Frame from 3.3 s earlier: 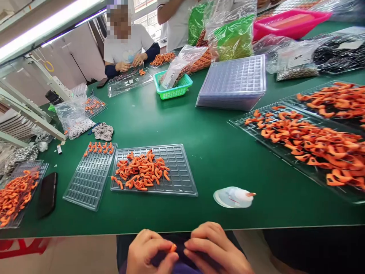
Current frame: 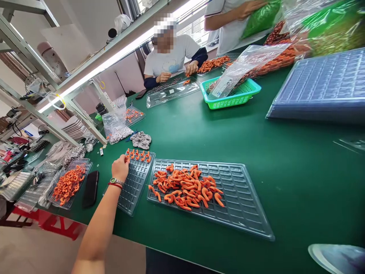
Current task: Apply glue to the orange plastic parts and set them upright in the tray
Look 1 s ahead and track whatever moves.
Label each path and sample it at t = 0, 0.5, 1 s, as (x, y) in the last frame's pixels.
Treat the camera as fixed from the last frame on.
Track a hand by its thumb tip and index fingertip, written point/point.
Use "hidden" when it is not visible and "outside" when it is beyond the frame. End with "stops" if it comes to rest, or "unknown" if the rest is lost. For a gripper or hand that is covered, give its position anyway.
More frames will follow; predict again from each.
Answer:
white glue bottle: (343, 260) (343, 260) (304, 242)
left hand: (130, 159)/(127, 160) (182, 191)/(186, 192) (182, 190)/(187, 197)

